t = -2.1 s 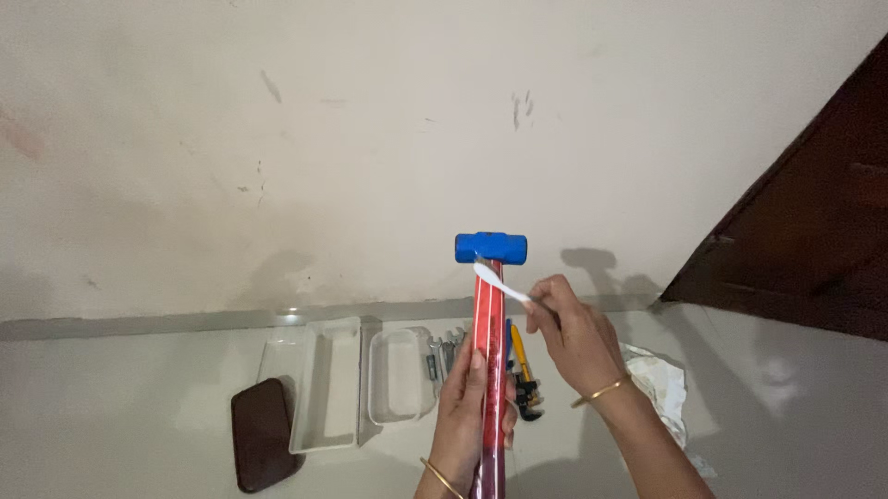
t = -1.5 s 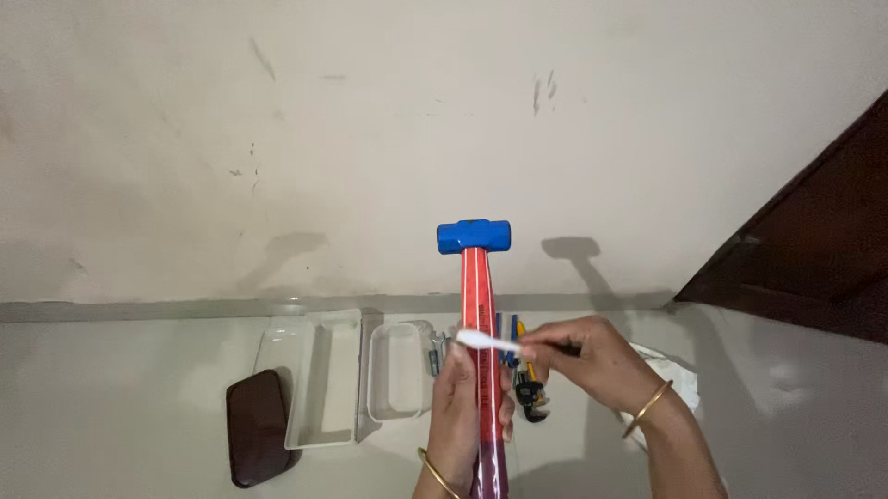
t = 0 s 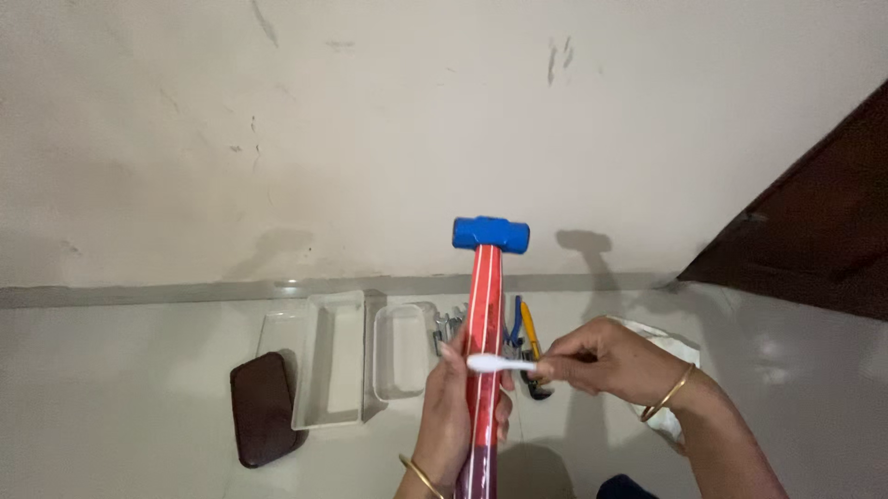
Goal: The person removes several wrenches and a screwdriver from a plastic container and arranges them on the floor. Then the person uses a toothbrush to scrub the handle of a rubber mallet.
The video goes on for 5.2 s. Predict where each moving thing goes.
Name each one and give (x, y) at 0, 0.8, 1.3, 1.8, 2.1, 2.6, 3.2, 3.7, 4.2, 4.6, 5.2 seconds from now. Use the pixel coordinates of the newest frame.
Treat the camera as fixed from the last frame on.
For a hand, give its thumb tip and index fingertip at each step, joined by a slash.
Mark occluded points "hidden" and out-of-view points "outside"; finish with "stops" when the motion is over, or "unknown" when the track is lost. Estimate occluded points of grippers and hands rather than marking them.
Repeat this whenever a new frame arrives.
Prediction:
blue-headed hammer with red handle: (484, 349) (486, 338) (499, 338) (493, 318) (516, 338) (496, 331) (488, 314) (477, 299) (488, 337) (492, 336) (487, 343)
white and blue toothbrush: (530, 366) (526, 359) (552, 283) (523, 310) (544, 275) (531, 319) (527, 330) (530, 331) (545, 298) (540, 301) (553, 309)
left hand: (446, 343)/(477, 315) (475, 336)/(479, 300) (483, 338)/(501, 312) (471, 317)/(514, 335) (523, 342)/(528, 333) (514, 337)/(506, 305) (457, 293)/(499, 308) (451, 272)/(490, 288) (472, 315)/(494, 306) (475, 305)/(489, 281) (472, 314)/(500, 339)
right hand: (538, 369)/(554, 394) (531, 364)/(542, 387) (555, 291)/(556, 304) (531, 321)/(532, 330) (543, 281)/(538, 286) (533, 329)/(529, 347) (535, 345)/(515, 310) (537, 346)/(523, 314) (548, 311)/(538, 275) (542, 316)/(536, 277) (556, 324)/(549, 283)

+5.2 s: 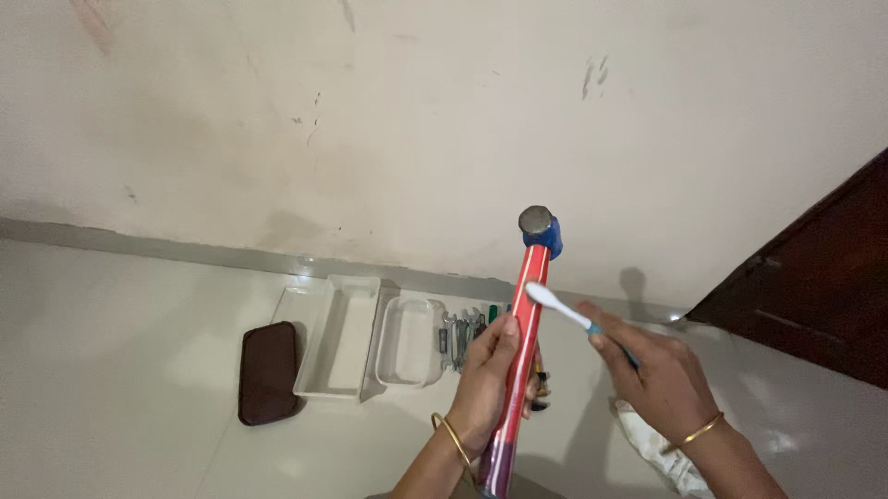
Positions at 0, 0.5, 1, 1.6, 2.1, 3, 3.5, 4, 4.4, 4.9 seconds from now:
blue-headed hammer with red handle: (520, 347) (536, 353) (530, 348) (536, 327) (534, 373) (521, 286) (503, 279) (512, 288) (516, 293) (518, 303)
white and blue toothbrush: (586, 324) (604, 294) (561, 322) (581, 327) (576, 355) (530, 319) (527, 331) (607, 288) (501, 358) (627, 291)
left hand: (510, 316)/(532, 346) (561, 349)/(543, 313) (559, 348)/(535, 308) (433, 297)/(474, 298) (467, 331)/(470, 327) (439, 294)/(461, 314) (420, 292)/(445, 311) (431, 296)/(451, 315) (438, 295)/(463, 316) (445, 296)/(464, 322)
right hand: (588, 339)/(584, 300) (607, 313)/(605, 277) (567, 334)/(558, 313) (556, 364)/(558, 330) (556, 393)/(558, 371) (547, 344)/(545, 316) (548, 346)/(545, 347) (610, 296)/(614, 298) (512, 371)/(523, 372) (623, 304)/(631, 318)

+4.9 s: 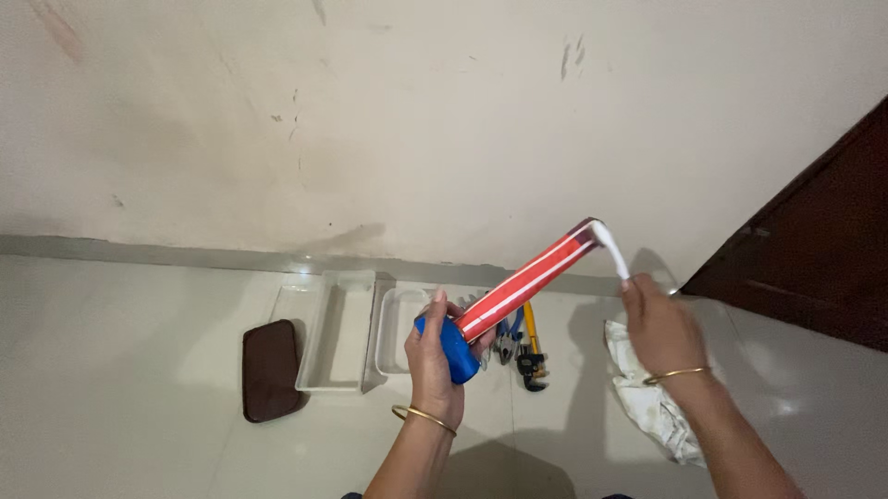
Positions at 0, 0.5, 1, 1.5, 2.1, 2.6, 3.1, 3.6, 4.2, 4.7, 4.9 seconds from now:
white and blue toothbrush: (623, 272) (518, 321) (553, 302) (552, 296) (512, 332) (596, 280) (502, 335) (559, 297) (608, 282) (492, 354) (577, 292)
left hand: (437, 288)/(458, 313) (426, 289)/(449, 308) (433, 287)/(455, 304) (437, 283)/(459, 306) (435, 283)/(457, 297) (434, 284)/(458, 295) (430, 285)/(454, 294) (434, 285)/(459, 297) (431, 285)/(457, 301) (415, 291)/(446, 306) (423, 291)/(447, 312)
right hand: (620, 285)/(628, 298) (527, 336)/(535, 336) (558, 319)/(565, 323) (556, 311)/(568, 320) (513, 339)/(527, 353) (595, 291)/(605, 318) (511, 349)/(523, 353) (562, 315)/(569, 329) (607, 294)/(610, 314) (501, 366)/(515, 364) (577, 310)/(586, 324)

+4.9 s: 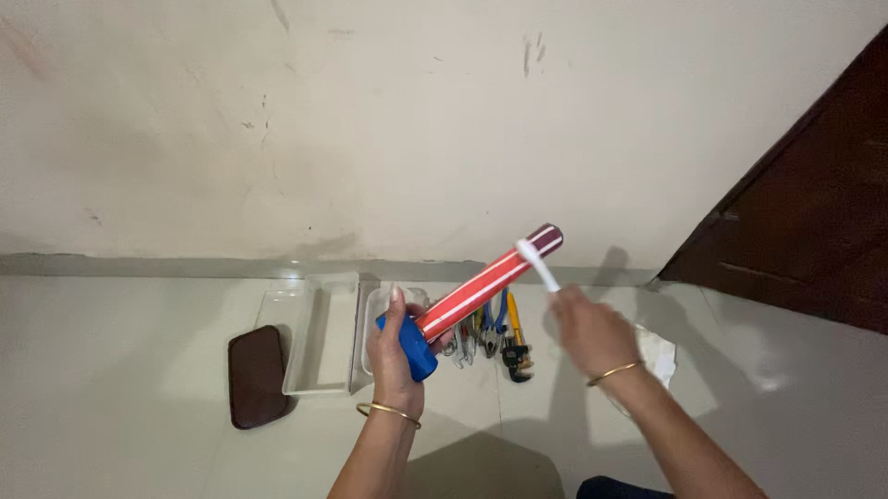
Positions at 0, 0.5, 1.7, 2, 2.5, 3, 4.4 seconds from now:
blue-headed hammer with red handle: (475, 292) (481, 287) (489, 291) (477, 291) (479, 295) (492, 302) (466, 291)
white and blue toothbrush: (552, 286) (488, 342) (552, 281) (570, 274) (553, 277) (588, 282) (562, 263)
left hand: (393, 294)/(421, 313) (391, 289)/(419, 311) (396, 294)/(422, 312) (391, 295)/(416, 315) (384, 296)/(410, 319) (382, 311)/(417, 325) (401, 342)/(419, 351)
right hand: (553, 304)/(564, 316) (494, 352)/(511, 351) (555, 303)/(566, 299) (575, 295)/(576, 308) (556, 293)/(563, 311) (568, 256)/(558, 275) (559, 282)/(546, 291)

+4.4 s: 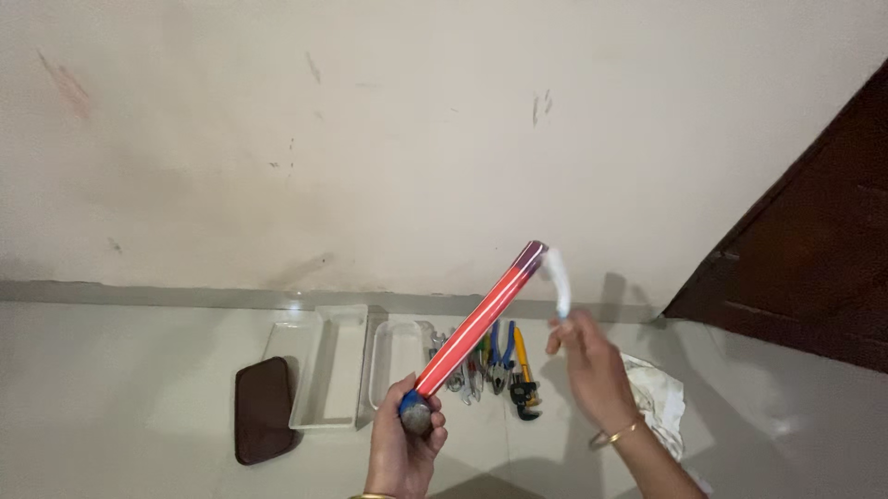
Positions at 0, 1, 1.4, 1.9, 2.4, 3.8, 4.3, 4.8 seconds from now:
white and blue toothbrush: (565, 305) (543, 339) (544, 340) (511, 363) (585, 313) (474, 390) (562, 319) (492, 372)
left hand: (406, 380)/(423, 389) (414, 360)/(407, 371) (417, 359)/(437, 365) (394, 347)/(430, 363) (405, 345)/(436, 360) (370, 350)/(408, 354) (367, 359)/(401, 363) (373, 360)/(407, 367)
right hand: (562, 323)/(549, 332) (552, 357)/(555, 352) (551, 357)/(554, 357) (523, 377)/(521, 366) (585, 334)/(591, 342) (488, 404)/(492, 392) (566, 336)/(568, 345) (500, 393)/(507, 390)

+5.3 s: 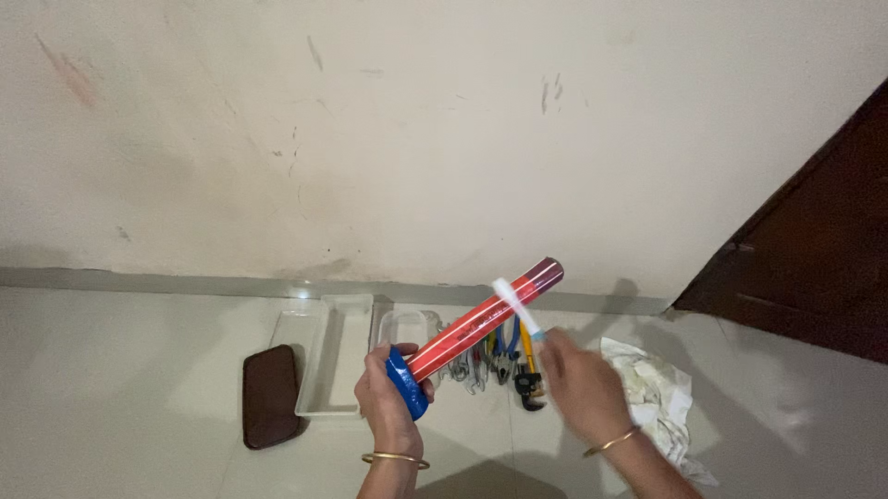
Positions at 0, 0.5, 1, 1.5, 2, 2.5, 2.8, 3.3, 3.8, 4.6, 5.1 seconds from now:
blue-headed hammer with red handle: (470, 327) (472, 328) (466, 316) (461, 316) (467, 323) (474, 322) (473, 328) (481, 324) (490, 328) (510, 341) (509, 347)
white and blue toothbrush: (533, 328) (547, 324) (583, 311) (532, 334) (538, 328) (475, 392) (548, 319) (489, 387) (576, 298) (595, 319) (580, 333)
left hand: (381, 344)/(413, 352) (380, 345)/(414, 354) (365, 343)/(403, 352) (365, 345)/(398, 351) (372, 351)/(406, 354) (387, 348)/(419, 348) (387, 353)/(416, 348) (398, 346)/(426, 340) (401, 346)/(432, 346) (399, 364)/(446, 361) (411, 366)/(417, 355)
right hand: (540, 349)/(547, 356) (556, 346)/(563, 352) (581, 325)/(587, 345) (539, 351)/(541, 353) (545, 350)/(551, 346) (488, 407)/(495, 399) (552, 339)/(558, 340) (501, 402)/(507, 402) (574, 314)/(568, 325) (571, 304)/(560, 323) (551, 312)/(541, 330)

